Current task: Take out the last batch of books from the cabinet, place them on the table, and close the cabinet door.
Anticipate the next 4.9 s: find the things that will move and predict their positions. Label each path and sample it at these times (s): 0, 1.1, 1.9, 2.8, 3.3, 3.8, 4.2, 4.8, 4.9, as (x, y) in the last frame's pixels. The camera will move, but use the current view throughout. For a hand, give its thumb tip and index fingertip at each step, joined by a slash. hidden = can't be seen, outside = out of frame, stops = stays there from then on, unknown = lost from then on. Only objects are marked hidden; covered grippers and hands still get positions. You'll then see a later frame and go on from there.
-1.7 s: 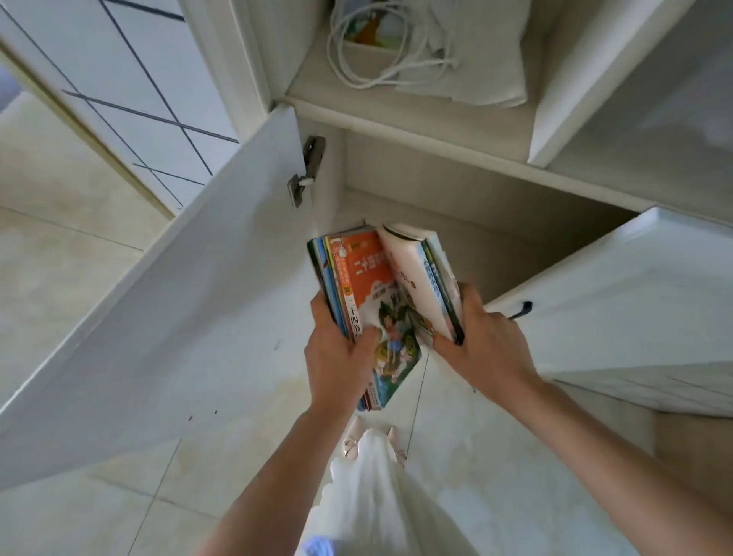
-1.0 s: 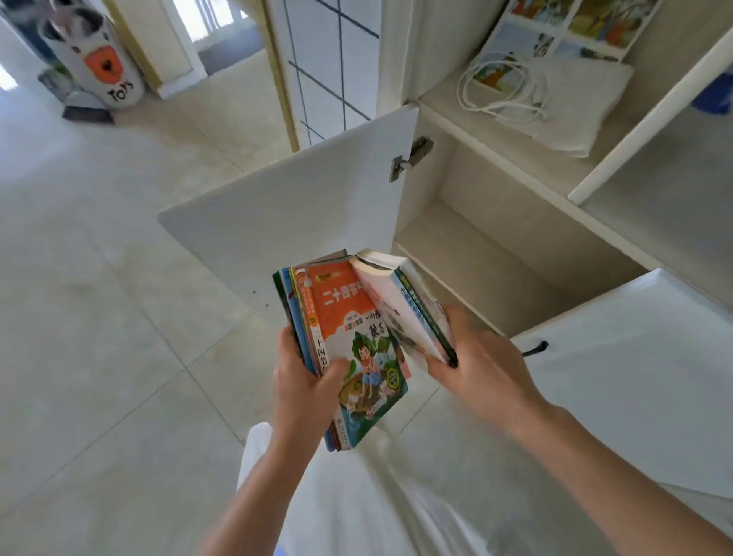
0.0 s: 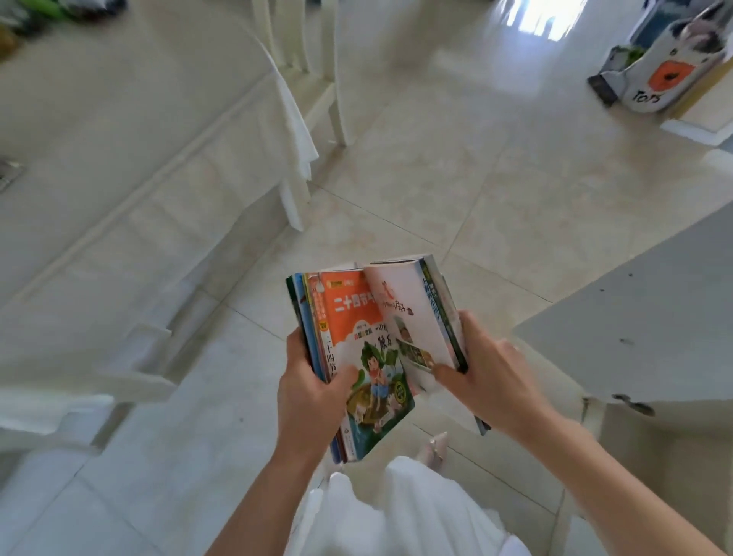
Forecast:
bunch of books with orange and green cover: (352, 359) (87, 227) outside outside outside outside outside outside outside
bunch of books with blue front and white back cover: (419, 324) (89, 155) outside outside outside outside outside outside outside
left hand: (358, 357)/(322, 327) (67, 219)/(18, 206) outside outside outside outside outside outside outside
right hand: (434, 360)/(442, 326) (113, 176)/(108, 151) outside outside outside outside outside outside (5, 68)/outside

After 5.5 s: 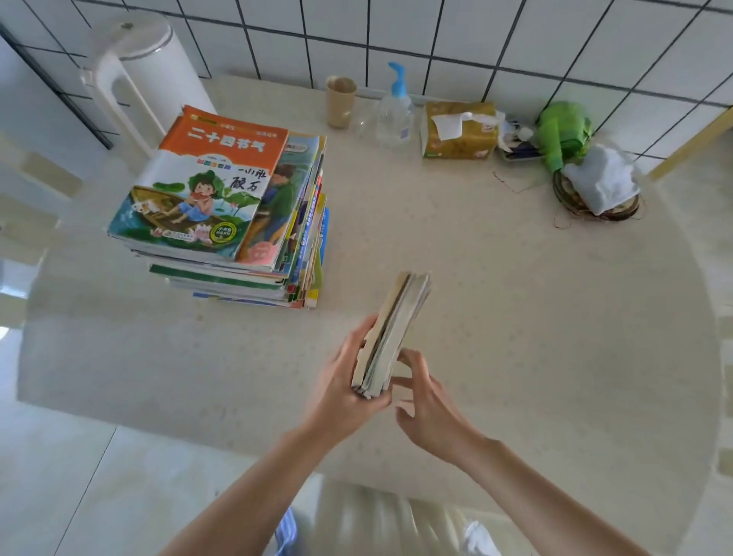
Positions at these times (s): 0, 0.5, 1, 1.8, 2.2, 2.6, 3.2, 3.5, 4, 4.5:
bunch of books with blue front and white back cover: (389, 334) (394, 338) (384, 337) (391, 336) (390, 357) (399, 331) (318, 248) (249, 198) (231, 181) (236, 184)
left hand: (389, 387)/(374, 317) (392, 400)/(372, 356) (341, 369)/(359, 342) (365, 360)/(350, 327) (361, 366)/(351, 342) (359, 351)/(344, 321) (246, 286)/(235, 216) (164, 201)/(160, 139) (173, 159)/(161, 146) (176, 160)/(166, 153)
right hand: (399, 405)/(391, 352) (409, 325)/(384, 281) (414, 347)/(418, 316) (417, 358)/(417, 325) (411, 368)/(409, 342) (413, 352)/(416, 335) (326, 288)/(329, 242) (235, 216)/(263, 179) (223, 180)/(238, 178) (247, 168)/(246, 169)

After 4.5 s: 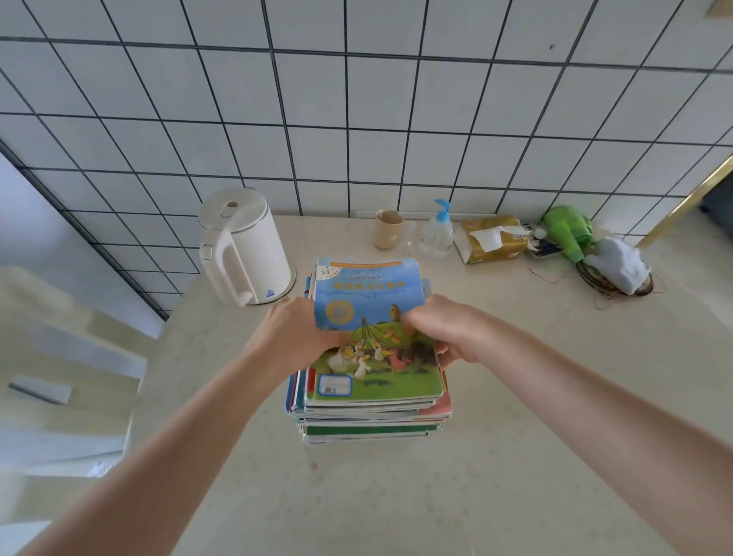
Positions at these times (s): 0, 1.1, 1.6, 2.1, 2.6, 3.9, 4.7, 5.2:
left hand: (348, 329)/(336, 323) (319, 346)/(315, 329) (277, 488)/(286, 466) outside unknown
right hand: (409, 325)/(398, 323) (409, 350)/(415, 320) outside/(458, 531) outside unknown

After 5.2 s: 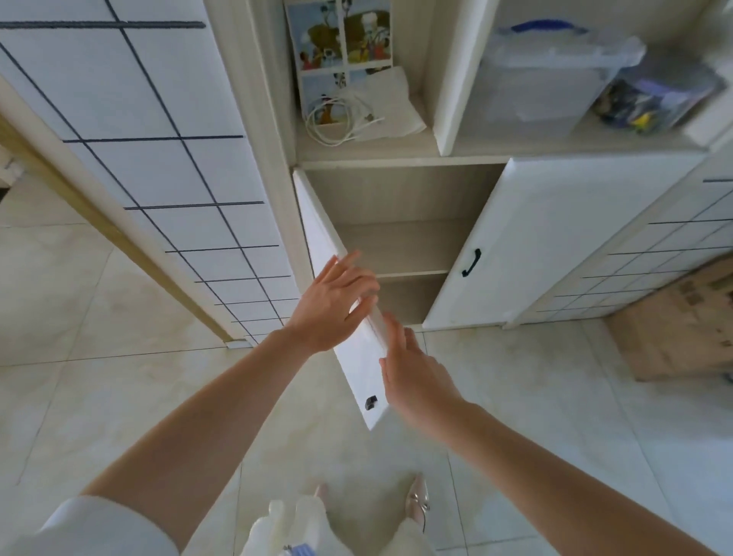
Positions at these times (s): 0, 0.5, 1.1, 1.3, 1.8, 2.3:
white cabinet door with black handle: (347, 315) (439, 258) (452, 186) (450, 179) (453, 168) (450, 175)
left hand: (369, 293)/(374, 290) (455, 251)/(430, 233) (431, 209)/(437, 182) (421, 199)/(430, 161) (425, 187)/(417, 155) (419, 192)/(422, 149)
right hand: (389, 364)/(384, 309) (498, 299)/(473, 259) (507, 208)/(483, 186) (519, 192)/(481, 171) (513, 164)/(477, 158) (514, 184)/(485, 154)

